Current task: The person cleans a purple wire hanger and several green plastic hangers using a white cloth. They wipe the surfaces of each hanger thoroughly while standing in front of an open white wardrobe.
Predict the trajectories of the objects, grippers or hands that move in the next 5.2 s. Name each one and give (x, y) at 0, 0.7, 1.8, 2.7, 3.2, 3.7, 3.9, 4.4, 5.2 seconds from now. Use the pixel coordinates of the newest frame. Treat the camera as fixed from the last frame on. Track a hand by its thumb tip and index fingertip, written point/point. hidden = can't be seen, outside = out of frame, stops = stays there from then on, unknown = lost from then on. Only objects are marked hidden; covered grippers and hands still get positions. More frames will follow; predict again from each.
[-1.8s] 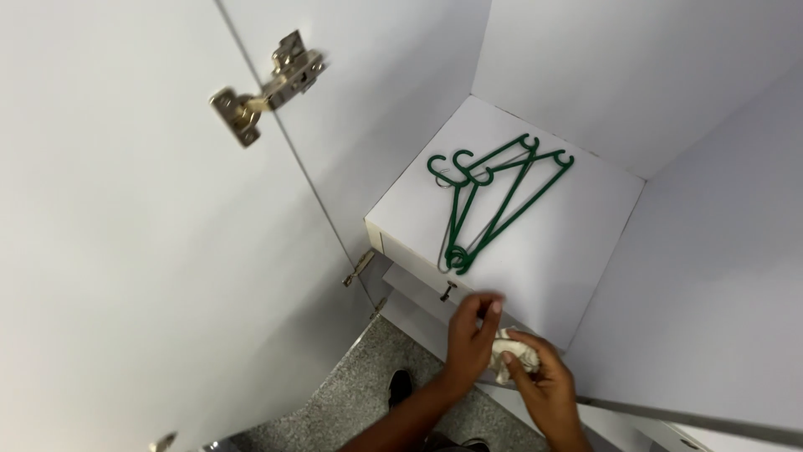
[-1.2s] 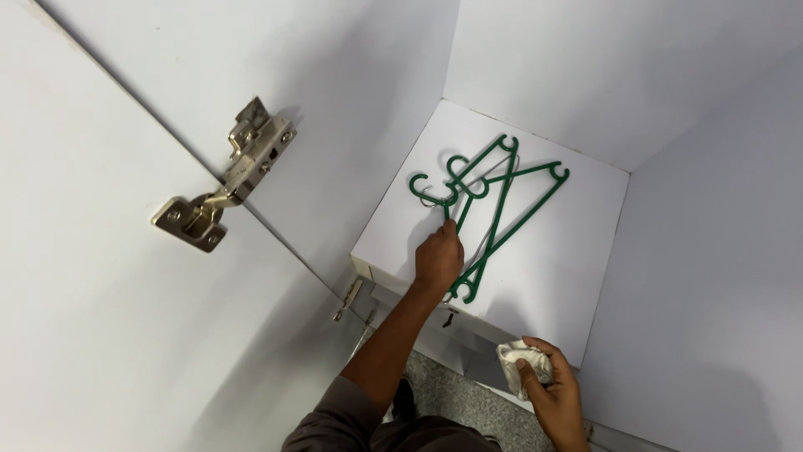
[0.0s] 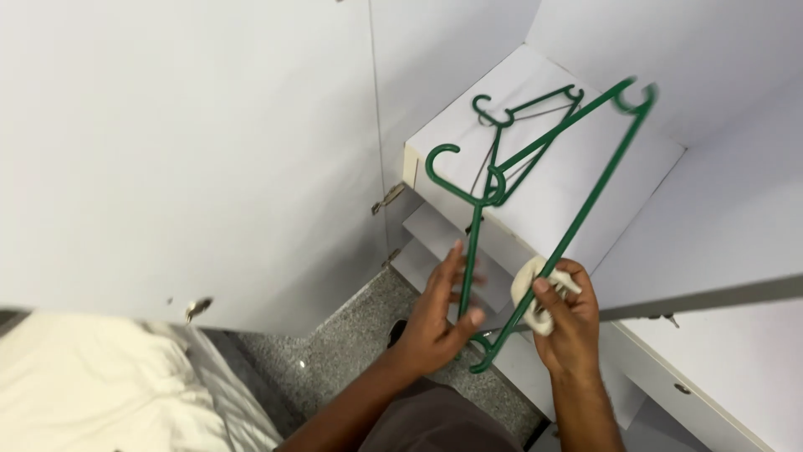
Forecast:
green plastic hanger: (540, 220) (486, 337) (399, 407) (382, 294) (383, 236) (452, 221) (448, 194) (472, 172) (505, 197)
white cloth: (541, 293) (510, 341) (445, 394) (388, 350) (441, 319) (434, 309) (444, 295) (437, 299) (447, 314)
left hand: (476, 299)/(455, 240) (438, 367)/(450, 353) (382, 365)/(394, 364) (361, 288)/(399, 304) (387, 272)/(407, 280) (391, 278)/(426, 271) (409, 327)/(416, 280) (409, 301)/(419, 274) (416, 315)/(433, 279)
right hand: (541, 280)/(550, 266) (514, 320)/(514, 307) (432, 389)/(433, 361) (388, 377)/(375, 368) (437, 332)/(434, 320) (433, 313)/(441, 303) (446, 299)/(457, 291) (435, 331)/(441, 292) (455, 325)/(461, 308)

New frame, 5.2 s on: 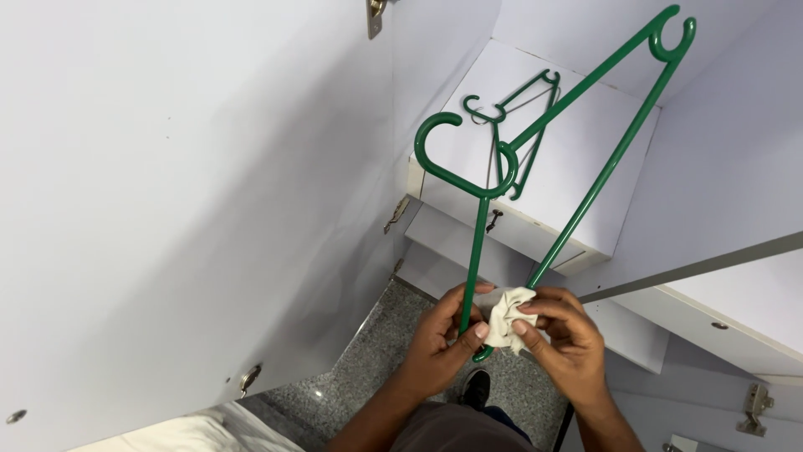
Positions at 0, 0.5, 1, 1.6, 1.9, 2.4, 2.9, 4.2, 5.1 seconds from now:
green plastic hanger: (552, 188) (549, 195) (546, 198) (592, 231) (578, 250) (562, 257) (580, 258) (611, 282) (603, 290)
white cloth: (511, 318) (503, 319) (512, 314) (545, 357) (560, 343) (558, 351) (559, 348) (623, 344) (620, 351)
left hand: (487, 326)/(490, 286) (474, 331)/(480, 293) (472, 342)/(470, 296) (495, 392)/(491, 339) (494, 411)/(488, 361) (506, 409)/(494, 355) (498, 417)/(491, 362) (495, 427)/(486, 371) (527, 434)/(525, 389)
right hand: (521, 326)/(523, 307) (516, 328)/(523, 312) (532, 320)/(525, 297) (564, 362)/(553, 339) (580, 349)/(571, 329) (541, 383)/(545, 367) (566, 382)/(568, 365) (624, 362)/(631, 327) (622, 367)/(635, 334)

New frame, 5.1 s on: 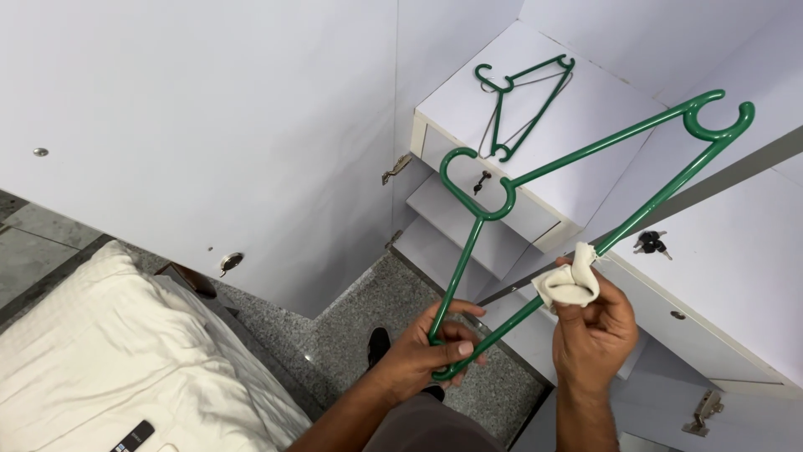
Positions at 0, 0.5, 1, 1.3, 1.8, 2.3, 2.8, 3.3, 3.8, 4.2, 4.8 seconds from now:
green plastic hanger: (562, 223) (560, 215) (577, 226) (574, 241) (550, 238) (514, 218) (491, 187) (496, 174) (483, 159) (484, 165) (495, 173)
white cloth: (568, 281) (564, 283) (597, 267) (550, 286) (543, 278) (554, 230) (526, 200) (539, 177) (546, 149) (537, 160) (578, 165)
left hand: (469, 339)/(479, 309) (473, 342)/(482, 310) (475, 345)/(485, 317) (471, 343)/(481, 316) (458, 343)/(467, 317) (429, 321)/(441, 296) (399, 280)/(413, 259) (410, 260)/(423, 239) (400, 237)/(412, 219) (401, 243)/(414, 224) (402, 246)/(417, 226)
right hand: (566, 294)/(584, 268) (560, 296)/(571, 288) (583, 289)/(596, 278) (542, 309)/(551, 293) (534, 306)/(544, 290) (534, 251)/(543, 241) (506, 221)/(515, 204) (519, 198)/(525, 182) (525, 168)/(537, 151) (523, 179)/(530, 167) (563, 184)/(566, 173)

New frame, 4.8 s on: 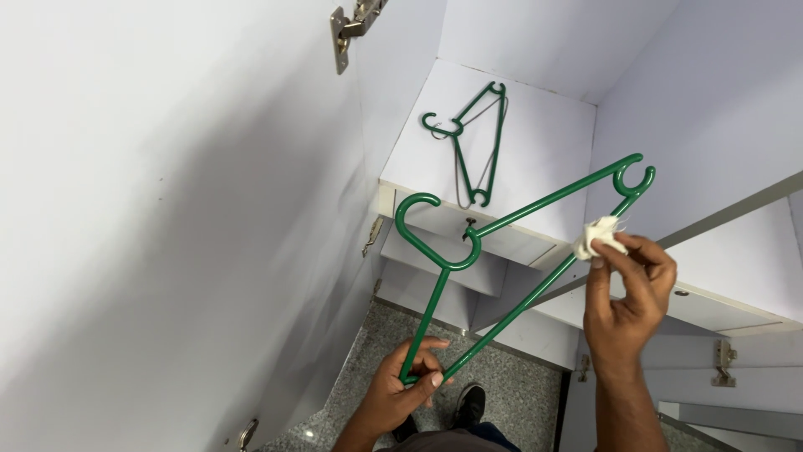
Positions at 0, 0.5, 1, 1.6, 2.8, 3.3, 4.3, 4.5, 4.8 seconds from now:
green plastic hanger: (511, 264) (509, 261) (506, 264) (509, 274) (498, 294) (498, 299) (487, 301) (480, 302) (481, 306)
white cloth: (600, 239) (589, 242) (578, 235) (592, 249) (637, 255) (654, 253) (606, 255) (597, 260) (593, 259)
left hand: (441, 374)/(445, 341) (439, 372)/(442, 340) (434, 376)/(435, 341) (427, 372)/(430, 342) (403, 358)/(412, 340) (406, 366)/(415, 347) (410, 378)/(416, 357) (402, 379)/(409, 357) (402, 391)/(407, 370)
right hand: (590, 260)/(593, 251) (589, 263)/(590, 255) (614, 246)/(589, 223) (619, 261)/(604, 234) (638, 263)/(661, 251) (651, 265)/(671, 261) (617, 270)/(627, 265) (608, 275)/(620, 267) (611, 272)/(615, 261)

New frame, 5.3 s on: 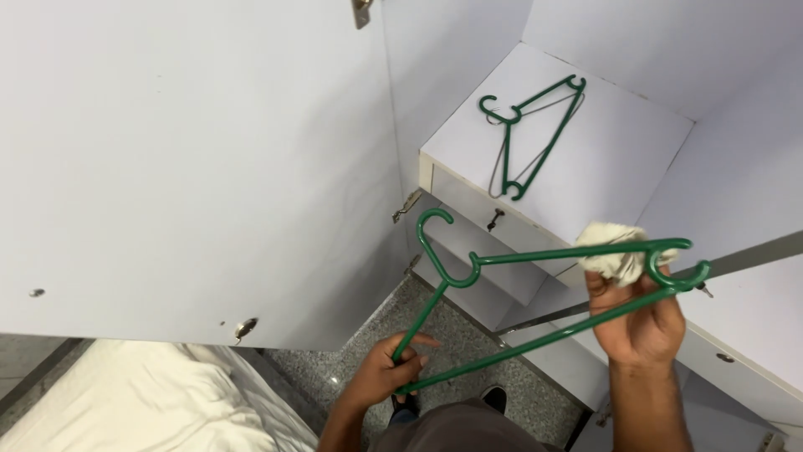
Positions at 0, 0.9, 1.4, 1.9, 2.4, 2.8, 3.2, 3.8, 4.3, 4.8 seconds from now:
green plastic hanger: (527, 301) (548, 373) outside (617, 426) (684, 387) (701, 369) (685, 363) (659, 386) (568, 420) (595, 388)
white cloth: (617, 251) (610, 318) (618, 411) (620, 366) (689, 334) (694, 318) (698, 311) (639, 360) (594, 385) (622, 353)
left hand: (424, 361)/(433, 342) outside/(458, 445) outside outside outside/(530, 429) (537, 425)/(517, 445) (519, 424)/(510, 442) (594, 434)/(553, 407) (616, 429)/(557, 367) (612, 443)/(584, 388)
right hand: (655, 276)/(640, 261) (663, 324)/(622, 285) (651, 434)/(642, 400) (638, 383)/(637, 345) (707, 346)/(716, 319) (711, 327)/(718, 301) (720, 319)/(725, 295) (650, 366)/(664, 354) (603, 407)/(603, 403) (626, 361)/(631, 344)

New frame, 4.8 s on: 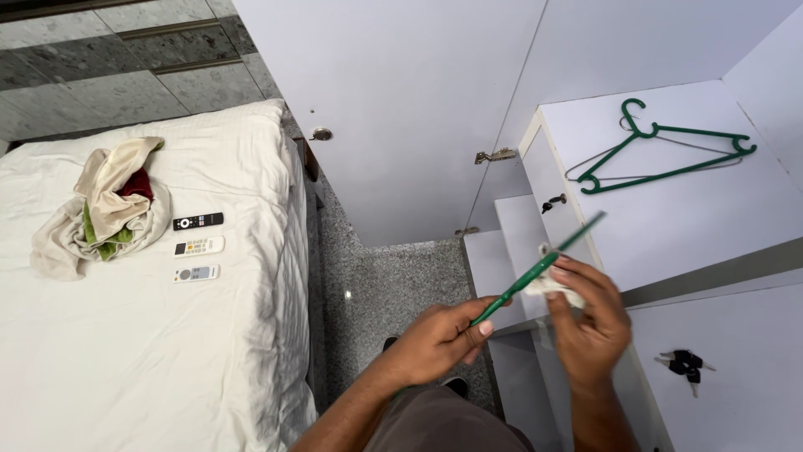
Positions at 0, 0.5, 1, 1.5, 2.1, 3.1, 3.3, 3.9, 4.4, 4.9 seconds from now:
green plastic hanger: (512, 291) (493, 304) (493, 318) (500, 316) (508, 310) (483, 311) (484, 308) (469, 320) (458, 328) (452, 331)
white cloth: (550, 280) (525, 288) (533, 303) (512, 293) (512, 293) (519, 284) (519, 281) (505, 302) (510, 309) (496, 316)
left hand: (491, 325)/(507, 299) (484, 324)/(491, 305) (470, 319)/(459, 323) (463, 305)/(457, 305) (461, 308)/(458, 309) (443, 320)/(440, 317) (448, 323)/(441, 325) (466, 324)/(451, 319) (458, 327)/(450, 319) (467, 330)/(448, 331)
right hand: (548, 291)/(561, 276) (525, 295)/(528, 275) (529, 307)/(536, 290) (499, 304)/(506, 290) (507, 306)/(512, 285) (522, 299)/(519, 282) (513, 303)/(516, 277) (507, 312)/(499, 285) (511, 323)/(500, 294) (498, 331)/(488, 301)

